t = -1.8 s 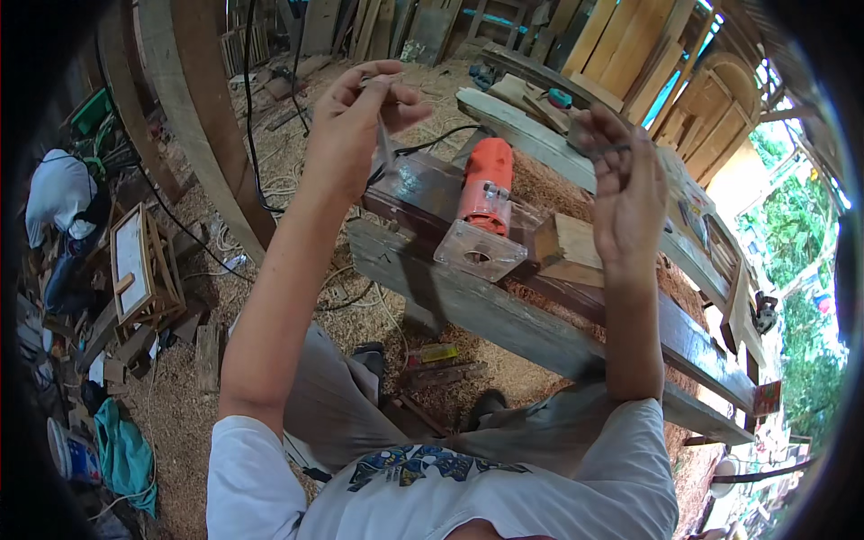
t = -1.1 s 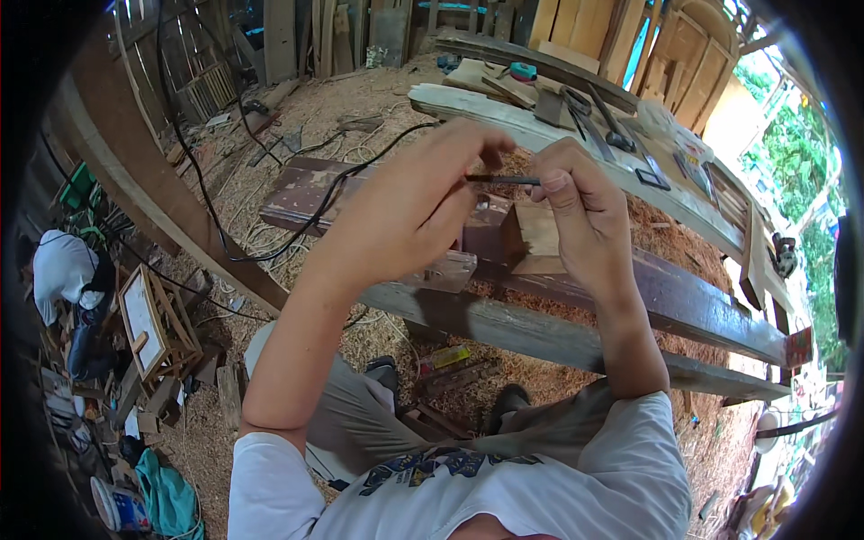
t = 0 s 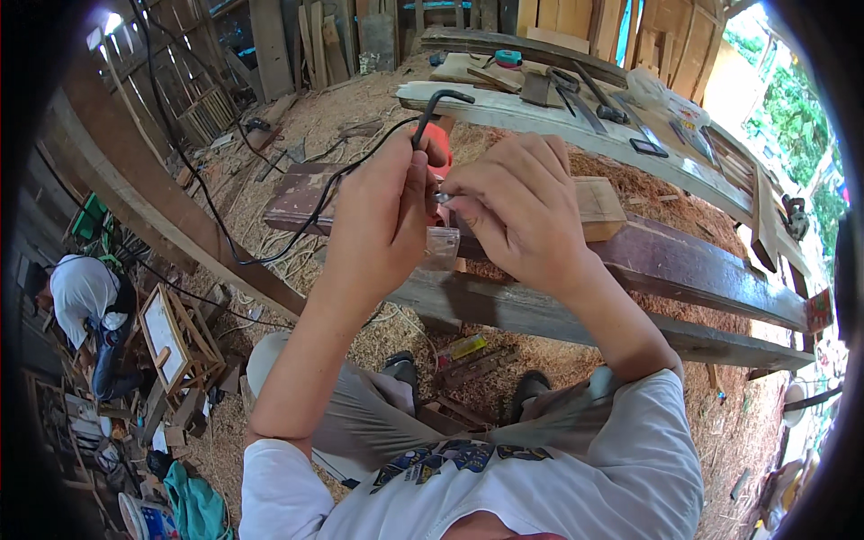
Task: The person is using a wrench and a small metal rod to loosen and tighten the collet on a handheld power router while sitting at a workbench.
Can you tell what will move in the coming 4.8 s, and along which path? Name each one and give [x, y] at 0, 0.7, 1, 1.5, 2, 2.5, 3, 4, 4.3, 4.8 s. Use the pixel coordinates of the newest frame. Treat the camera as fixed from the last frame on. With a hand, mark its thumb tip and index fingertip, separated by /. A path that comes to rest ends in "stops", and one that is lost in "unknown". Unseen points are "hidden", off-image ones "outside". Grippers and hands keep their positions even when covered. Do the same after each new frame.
orange trim router with clear base: [436, 202] [436, 202] [436, 202] [436, 202] [436, 202] [436, 202] [406, 183] [434, 186] [429, 184] [411, 186]
silver combination wrench: [441, 198] [488, 157] [490, 153] [505, 146] [497, 160] [495, 178] [509, 183] hidden hidden hidden
black L-shaped metal rod (hex key): [424, 120] [320, 146] [345, 141] [384, 160] [383, 160] [391, 155] [401, 155] [421, 176] [419, 165] [396, 158]
left hand: [418, 156]/[430, 161] [326, 147]/[338, 140] [343, 148]/[354, 149] [381, 150]/[383, 138] [381, 149]/[384, 139] [388, 155]/[389, 140] [398, 168]/[401, 147] [420, 185]/[425, 171] [418, 176]/[422, 168] [397, 174]/[398, 162]
right hand: [458, 201]/[458, 183] [522, 128]/[532, 117] [527, 123]/[534, 113] [539, 107]/[535, 99] [521, 120]/[520, 111] [485, 134]/[485, 123] [494, 127]/[480, 127] [480, 262]/[466, 236] [467, 271]/[447, 232] [482, 262]/[443, 223]

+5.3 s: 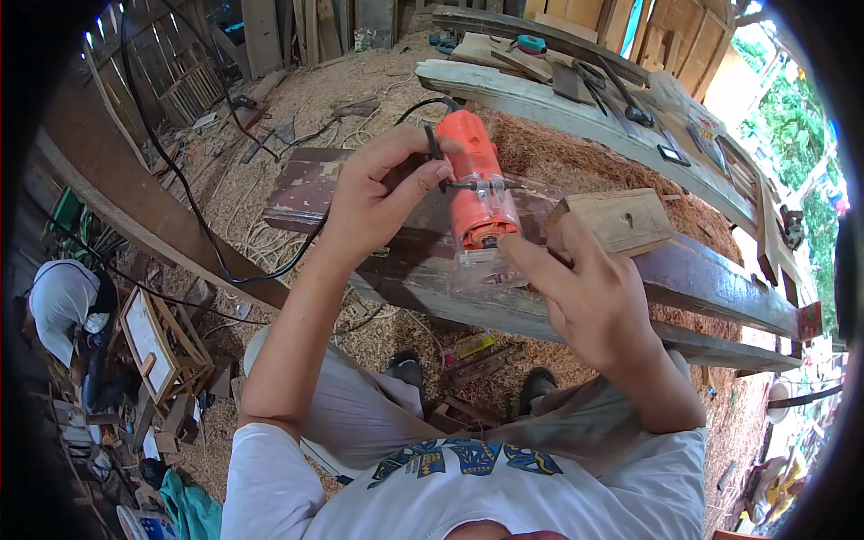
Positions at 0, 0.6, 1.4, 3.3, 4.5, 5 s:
silver combination wrench: hidden hidden hidden hidden [585, 142] [545, 131]
left hand: [436, 167]/[443, 151] [447, 165]/[445, 156] [441, 169]/[446, 159] [449, 152]/[468, 146] [453, 159]/[474, 150] [463, 165]/[479, 152]
right hand: [550, 281]/[511, 241] [549, 280]/[499, 241] [543, 280]/[492, 244] [521, 278]/[491, 243] [626, 66]/[612, 89] [569, 45]/[553, 81]

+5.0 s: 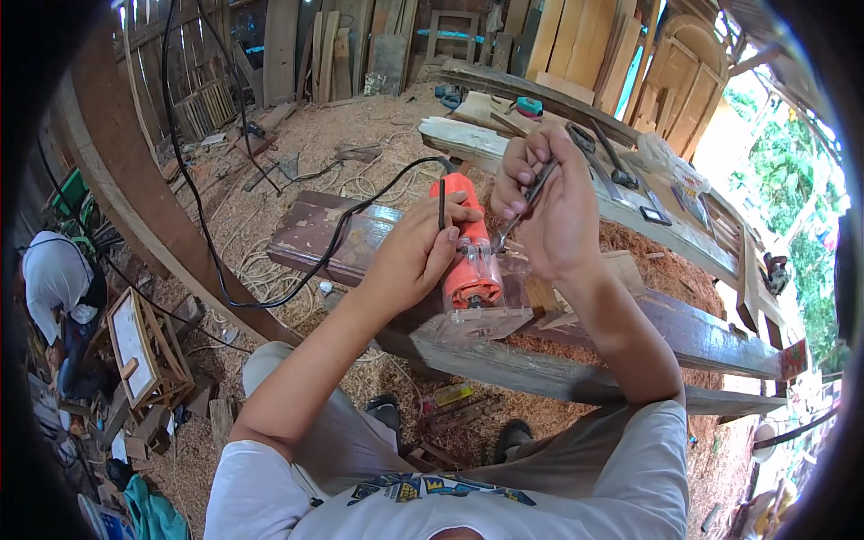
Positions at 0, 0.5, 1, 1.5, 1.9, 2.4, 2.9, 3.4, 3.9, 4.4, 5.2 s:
silver combination wrench: [528, 201] [523, 205] [518, 211] [522, 232] [531, 231] [531, 246] [532, 279] [509, 330] [512, 301] [540, 311] [524, 203]
left hand: [454, 227]/[469, 215] [452, 229]/[470, 215] [447, 228]/[469, 216] [449, 227]/[468, 217] [450, 228]/[467, 216] [453, 224]/[468, 215] [456, 221]/[470, 216] [456, 211]/[471, 213] [445, 209]/[466, 210] [450, 218]/[467, 212] [447, 220]/[466, 214]
right hand: [555, 123]/[539, 155] [555, 128]/[533, 163] [545, 155]/[524, 184] [517, 219]/[522, 222] [517, 229]/[522, 225] [516, 251]/[524, 233] [517, 290]/[521, 264] [502, 325]/[499, 305] [505, 315]/[502, 280] [525, 303]/[522, 287] [536, 162]/[526, 189]

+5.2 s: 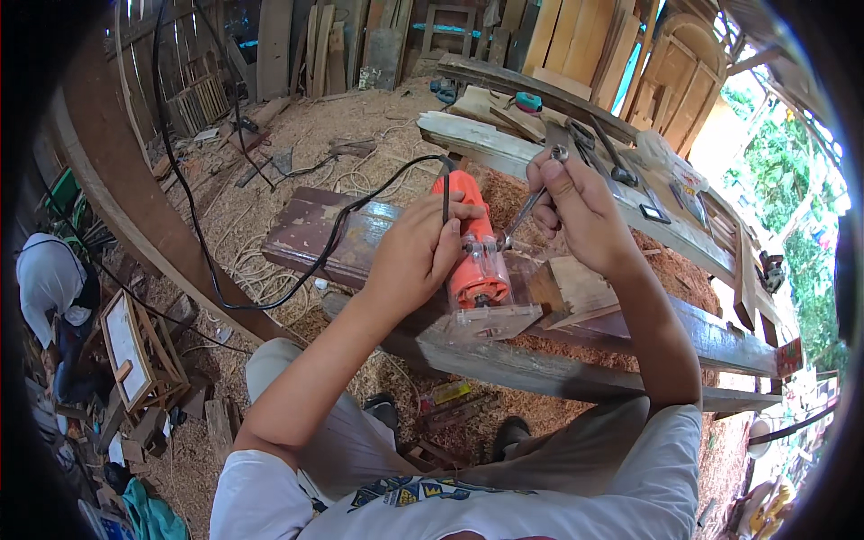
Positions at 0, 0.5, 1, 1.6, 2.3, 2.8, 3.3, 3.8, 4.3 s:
silver combination wrench: [532, 200] [526, 202] [530, 216] [527, 295] [544, 209] [526, 193] [530, 206] [543, 269] [557, 231]
right hand: [545, 158]/[533, 186] [527, 166]/[523, 187] [531, 198]/[528, 195] [517, 303]/[511, 283] [563, 178]/[555, 192] [528, 146]/[524, 172] [532, 170]/[528, 182] [521, 272]/[524, 263] [581, 215]/[570, 230]

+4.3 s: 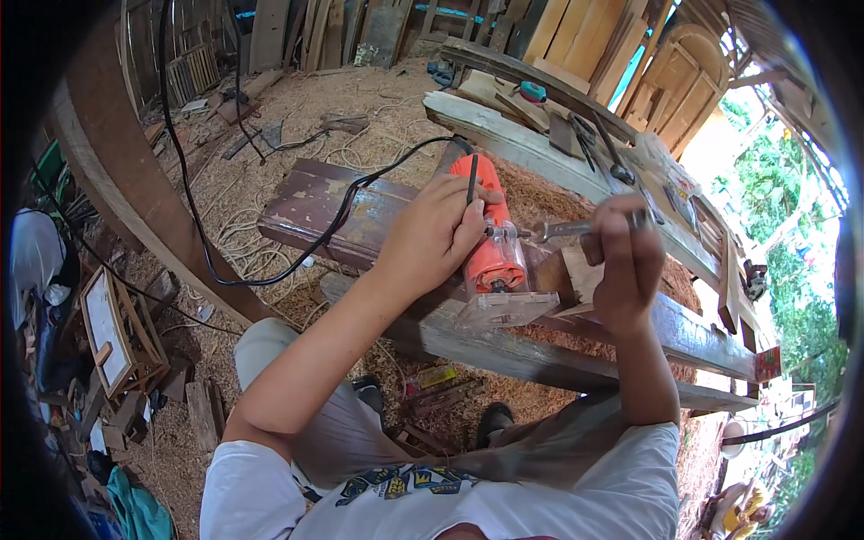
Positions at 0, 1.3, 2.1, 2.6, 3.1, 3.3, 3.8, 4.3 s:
silver combination wrench: [583, 227] [572, 212] [572, 281] [561, 263] [576, 251] [572, 253] [651, 292] [569, 328]
black L-shaped metal rod (hex key): [471, 185] [473, 186] [461, 189] [448, 178] [433, 182] [432, 182] [428, 177] [464, 121]
left hand: [482, 201]/[492, 198] [480, 201]/[491, 198] [473, 204]/[490, 197] [461, 193]/[485, 188] [448, 191]/[469, 204] [446, 191]/[458, 210] [437, 187]/[437, 207] [499, 154]/[475, 138]
right hand: [608, 214]/[595, 226] [551, 216]/[549, 223] [553, 289]/[561, 282] [554, 286]/[559, 277] [576, 267]/[575, 258] [569, 264]/[570, 254] [618, 279]/[620, 281] [542, 319]/[558, 300]

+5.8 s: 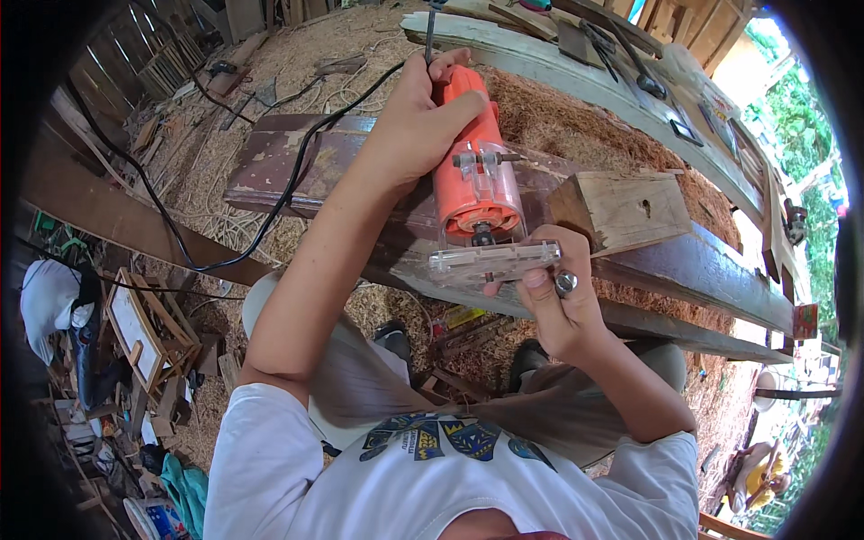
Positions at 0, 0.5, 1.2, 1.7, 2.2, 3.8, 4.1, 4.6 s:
black L-shaped metal rod (hex key): [429, 35] [427, 36] [429, 35] [428, 36] [433, 38] [445, 45] [436, 40] [435, 47]
left hand: [487, 93]/[464, 56] [485, 91]/[463, 58] [486, 91]/[467, 58] [482, 91]/[469, 59] [488, 93]/[468, 64] [476, 89]/[474, 71] [469, 79]/[458, 71] [462, 66]/[461, 76]
right hand: [527, 272]/[522, 236] [524, 275]/[519, 237] [518, 286]/[518, 243] [517, 278]/[521, 234] [506, 279]/[527, 220] [505, 269]/[525, 191] [507, 264]/[526, 189] [511, 262]/[523, 188]

